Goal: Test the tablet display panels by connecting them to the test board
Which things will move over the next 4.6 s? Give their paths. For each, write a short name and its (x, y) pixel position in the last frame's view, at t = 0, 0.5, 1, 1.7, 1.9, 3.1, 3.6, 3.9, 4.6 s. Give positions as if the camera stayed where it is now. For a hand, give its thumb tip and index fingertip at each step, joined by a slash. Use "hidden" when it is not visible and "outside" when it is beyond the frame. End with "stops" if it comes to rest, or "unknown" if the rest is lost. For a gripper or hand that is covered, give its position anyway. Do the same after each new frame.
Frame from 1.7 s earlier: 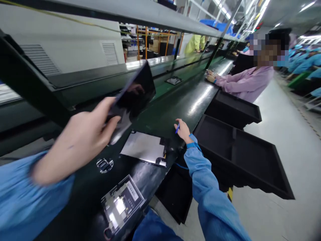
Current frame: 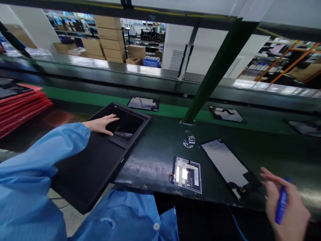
tablet display panel: (125, 124) (115, 99) (150, 160) (155, 155) (156, 155) (152, 154) (152, 152) (151, 153) (149, 153)
blue pen: (244, 192) (196, 193) (183, 190) (177, 194) (168, 185) (177, 183) (190, 188) (201, 186) (194, 186)
test board in clear case: (187, 175) (187, 175) (189, 179) (190, 176) (190, 176) (190, 176) (190, 176) (185, 176) (179, 178)
left hand: (114, 132)/(117, 117) (116, 92)/(114, 92) (177, 164)/(167, 160) (159, 144)/(162, 144) (157, 149)/(162, 145) (158, 165)/(162, 162) (166, 170)/(168, 169) stops

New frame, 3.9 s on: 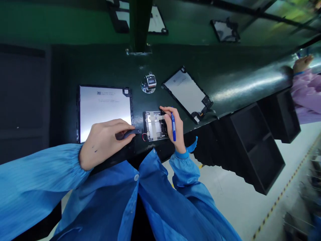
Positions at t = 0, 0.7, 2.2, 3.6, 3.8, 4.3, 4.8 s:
tablet display panel: (105, 117) (105, 118) (107, 125) (104, 115) (103, 115) (105, 120) (110, 115)
blue pen: (174, 127) (167, 131) (142, 141) (173, 129) (169, 129) (170, 134) (142, 134)
test board in clear case: (157, 125) (151, 130) (157, 129) (155, 131) (154, 130) (156, 131) (150, 132)
left hand: (133, 133)/(134, 129) (135, 131)/(135, 130) (88, 138)/(75, 117) (66, 97)/(90, 99) (64, 96)/(88, 98) (65, 100)/(88, 97) (68, 99)/(92, 97)
right hand: (166, 114)/(164, 110) (159, 119)/(157, 116) (126, 153)/(125, 124) (165, 118)/(163, 116) (163, 121)/(160, 122) (156, 121)/(159, 115) (129, 124)/(154, 96)

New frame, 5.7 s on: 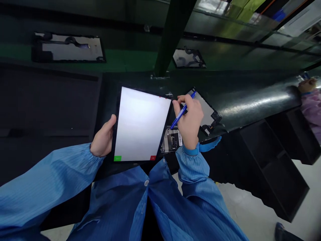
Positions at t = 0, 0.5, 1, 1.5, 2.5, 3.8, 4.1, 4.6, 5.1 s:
tablet display panel: (141, 125) (141, 124) (142, 134) (142, 138) (139, 135) (138, 130) stops
blue pen: (183, 111) (183, 150) (174, 122) (174, 105) (164, 98) (159, 137) (184, 136) (179, 138) (180, 136)
left hand: (115, 112)/(127, 114) (113, 111)/(127, 114) (124, 116)/(134, 122) (124, 117)/(135, 122) (116, 112)/(132, 119) (116, 116)/(129, 116) (115, 116)/(128, 115) (114, 116)/(126, 118) (114, 116)/(126, 117)
right hand: (175, 100)/(174, 103) (166, 142)/(168, 144) (152, 115)/(156, 119) (155, 112)/(155, 75) (157, 91)/(148, 81) (150, 136)/(147, 134) (178, 127)/(175, 125) (175, 130)/(172, 129) (176, 129)/(173, 129)

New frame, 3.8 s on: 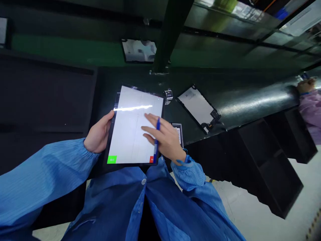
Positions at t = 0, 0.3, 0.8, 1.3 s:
blue pen: (157, 135) (183, 134) (178, 136) (178, 134)
right hand: (147, 134)/(144, 131) (177, 125)/(174, 123) (174, 128)/(171, 127) (175, 128)/(172, 127)

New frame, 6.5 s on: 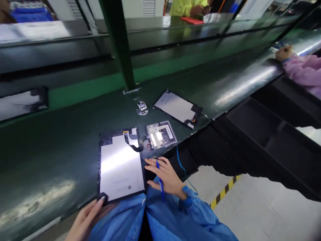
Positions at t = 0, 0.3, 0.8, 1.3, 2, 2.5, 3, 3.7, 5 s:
tablet display panel: (121, 165) (115, 169) (101, 169) (89, 140) (113, 41) (84, 59) stops
blue pen: (160, 179) (163, 160) (156, 140) (153, 144) (182, 137) (181, 138) stops
left hand: (105, 198)/(107, 195) (102, 201)/(104, 194) (73, 207)/(74, 205) (76, 164)/(74, 153) (109, 67)/(107, 63) unknown
right hand: (149, 181)/(145, 169) (153, 155)/(150, 147) (140, 135)/(138, 122) (138, 129)/(138, 119) (181, 125)/(178, 125) (180, 128)/(177, 127) stops

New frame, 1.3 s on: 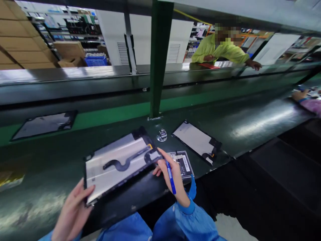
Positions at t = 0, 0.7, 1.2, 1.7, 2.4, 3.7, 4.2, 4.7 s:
tablet display panel: (122, 164) (154, 95) (134, 105) stops
blue pen: (171, 177) (198, 173) (197, 173) (196, 174) (197, 172) (195, 173) (196, 172) (214, 178)
left hand: (101, 183)/(99, 170) (140, 100)/(139, 98) unknown
right hand: (159, 159)/(158, 147) (198, 160)/(194, 159) (196, 162)/(193, 161) (196, 163)/(193, 161) (195, 160)/(193, 159) (194, 161)/(192, 161) (194, 160)/(192, 160) (215, 166)/(214, 163)

